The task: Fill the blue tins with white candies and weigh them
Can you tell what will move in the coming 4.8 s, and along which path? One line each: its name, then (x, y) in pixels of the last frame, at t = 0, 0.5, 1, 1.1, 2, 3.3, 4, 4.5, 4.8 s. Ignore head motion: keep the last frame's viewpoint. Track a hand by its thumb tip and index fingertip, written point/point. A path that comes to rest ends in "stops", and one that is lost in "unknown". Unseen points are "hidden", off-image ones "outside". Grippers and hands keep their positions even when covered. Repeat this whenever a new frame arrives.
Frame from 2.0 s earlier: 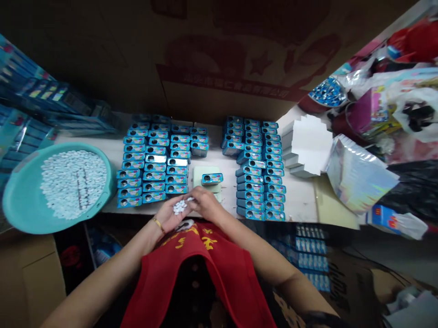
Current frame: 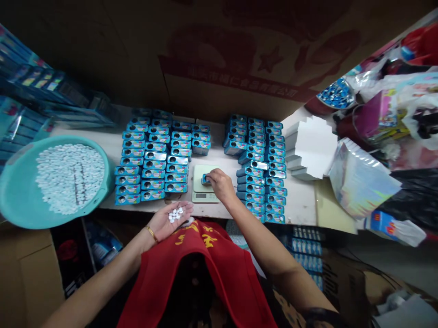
blue candy tin: (210, 179) (210, 179) (210, 179) (210, 179) (213, 178) (200, 154) stops
blue candy tin: (255, 217) (255, 217) (255, 217) (255, 217) (255, 217) (255, 217) (255, 217) (257, 215) (238, 207)
handful of white candies: (176, 214) (174, 215) (174, 215) (173, 214) (171, 212) (162, 214) (172, 210) (186, 210) (182, 209)
pale digital scale: (205, 185) (205, 185) (205, 185) (205, 185) (205, 185) (205, 185) (222, 188) stops
left hand: (179, 205)/(186, 202) (177, 206)/(184, 203) (177, 206)/(184, 203) (175, 205)/(182, 202) (173, 202)/(180, 199) (165, 204)/(171, 201) (175, 202)/(182, 197) (189, 202)/(195, 197) (186, 201)/(192, 197)
right hand: (209, 177)/(204, 177) (228, 175)/(225, 173) (212, 177)/(210, 174) (220, 176)/(217, 173) (215, 186)/(214, 169) (203, 161)/(199, 159) (209, 192)/(207, 185) (253, 221)/(249, 217) (243, 213)/(237, 211)

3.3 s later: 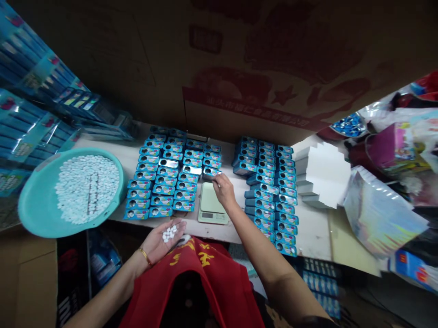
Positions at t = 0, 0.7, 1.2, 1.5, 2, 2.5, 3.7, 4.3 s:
blue candy tin: (266, 246) (266, 246) (267, 244) (248, 235) (238, 215) stops
handful of white candies: (170, 233) (180, 230) (194, 231) (190, 230) (186, 231) (185, 236) (196, 229) (189, 229)
pale digital scale: (214, 203) (229, 208) stops
left hand: (174, 223)/(180, 219) (184, 221)/(190, 216) (198, 223)/(203, 218) (195, 222)/(201, 217) (191, 218)/(199, 215) (193, 222)/(200, 222) (202, 219)/(209, 216) (195, 217)/(199, 218)
right hand: (214, 181)/(210, 179) (217, 213)/(216, 205) (263, 250)/(258, 245) (253, 242)/(247, 238) (203, 234)/(200, 225) (194, 236)/(189, 232) (254, 214)/(248, 210) (232, 222)/(234, 208)

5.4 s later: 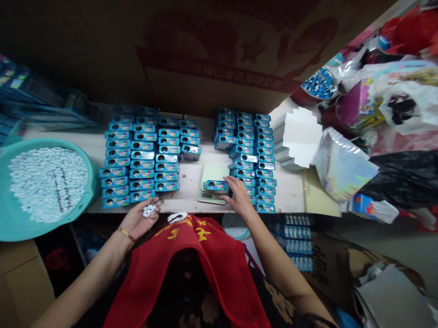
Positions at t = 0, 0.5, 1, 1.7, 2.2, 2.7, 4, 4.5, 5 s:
blue candy tin: (216, 186) (211, 181) (188, 159) stops
blue candy tin: (224, 140) (224, 140) (223, 142) (212, 178) (215, 180) stops
handful of white candies: (149, 210) (136, 216) (134, 217) (161, 208) (165, 221) (168, 220) (173, 216) (178, 210) hidden
left hand: (153, 201)/(157, 199) (140, 207)/(144, 201) (138, 209)/(142, 203) (165, 202)/(171, 193) (173, 216)/(178, 203) (175, 215)/(181, 202) (179, 199)/(184, 200) (179, 198)/(188, 198) unknown
right hand: (223, 194)/(224, 178) (214, 186)/(211, 176) (210, 154)/(209, 147) (215, 183)/(210, 181) (172, 218)/(168, 214) (177, 217)/(172, 212) (177, 216)/(172, 214) (215, 182)/(210, 179) (176, 215)/(173, 213)

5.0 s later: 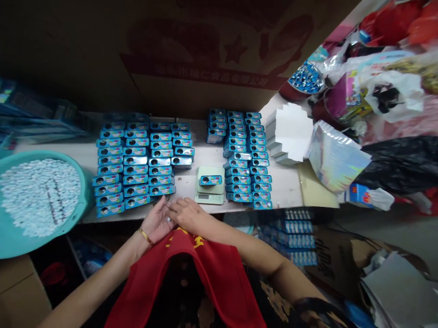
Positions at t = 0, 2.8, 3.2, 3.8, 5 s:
blue candy tin: (211, 180) (211, 180) (209, 179) (181, 170) hidden
blue candy tin: (217, 133) (217, 133) (217, 133) (217, 133) (205, 179)
handful of white candies: hidden hidden hidden (102, 234) (155, 224)
right hand: (171, 218)/(168, 216) (222, 223)/(217, 217) (215, 193)/(216, 178) (188, 168)/(186, 161) (213, 182)/(208, 182)

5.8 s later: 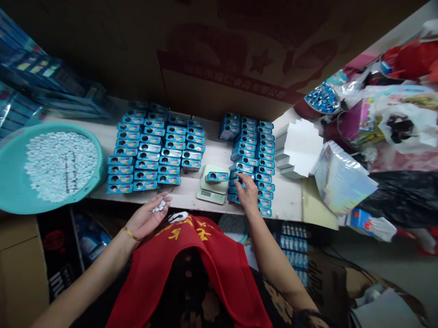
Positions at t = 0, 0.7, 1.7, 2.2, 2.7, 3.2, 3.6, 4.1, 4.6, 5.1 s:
blue candy tin: (218, 177) (212, 179) (191, 163) stops
blue candy tin: (230, 128) (230, 128) (230, 125) (214, 176) (218, 178) stops
handful of white candies: (160, 207) (160, 208) (150, 212) (158, 204) (151, 212) (150, 212) (151, 211) (166, 201) (181, 190) (196, 179)
left hand: (162, 200)/(165, 193) (160, 202)/(165, 198) (152, 206)/(154, 201) (160, 198)/(163, 194) (151, 206)/(156, 201) (151, 206)/(155, 200) (153, 206)/(157, 200) (212, 179)/(215, 178) (219, 177)/(225, 173) (203, 170)/(203, 173)
right hand: (237, 181)/(235, 174) (216, 185)/(214, 175) (229, 134)/(227, 134) (217, 182)/(213, 178) (231, 180)/(232, 170) (220, 183)/(220, 170) (220, 184)/(219, 170) (233, 187)/(232, 177) (239, 196)/(236, 188) (229, 189)/(224, 183)

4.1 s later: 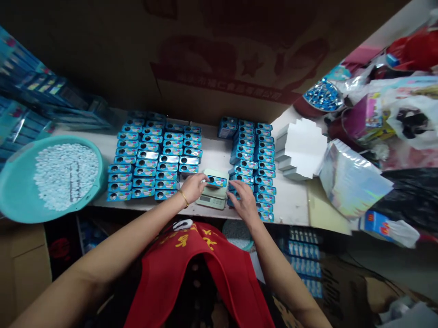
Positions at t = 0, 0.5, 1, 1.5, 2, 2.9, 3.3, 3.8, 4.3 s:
handful of white candies: (162, 208) (176, 197) (191, 185) (189, 197) (182, 209) (194, 190) (188, 200) (183, 208) (178, 216)
left hand: (208, 184)/(211, 183) (216, 182)/(221, 178) (198, 176)/(199, 179) (192, 193)/(194, 189) (184, 201)/(189, 200) (196, 186)/(199, 182) (189, 195)/(194, 192) (180, 201)/(186, 202) (181, 207)/(183, 206)
right hand: (230, 193)/(229, 182) (236, 202)/(233, 194) (226, 195)/(221, 189) (218, 184)/(214, 181) (189, 211)/(185, 208) (212, 183)/(208, 180) (207, 187)/(201, 185) (183, 217)/(177, 209) (182, 219)/(178, 216)

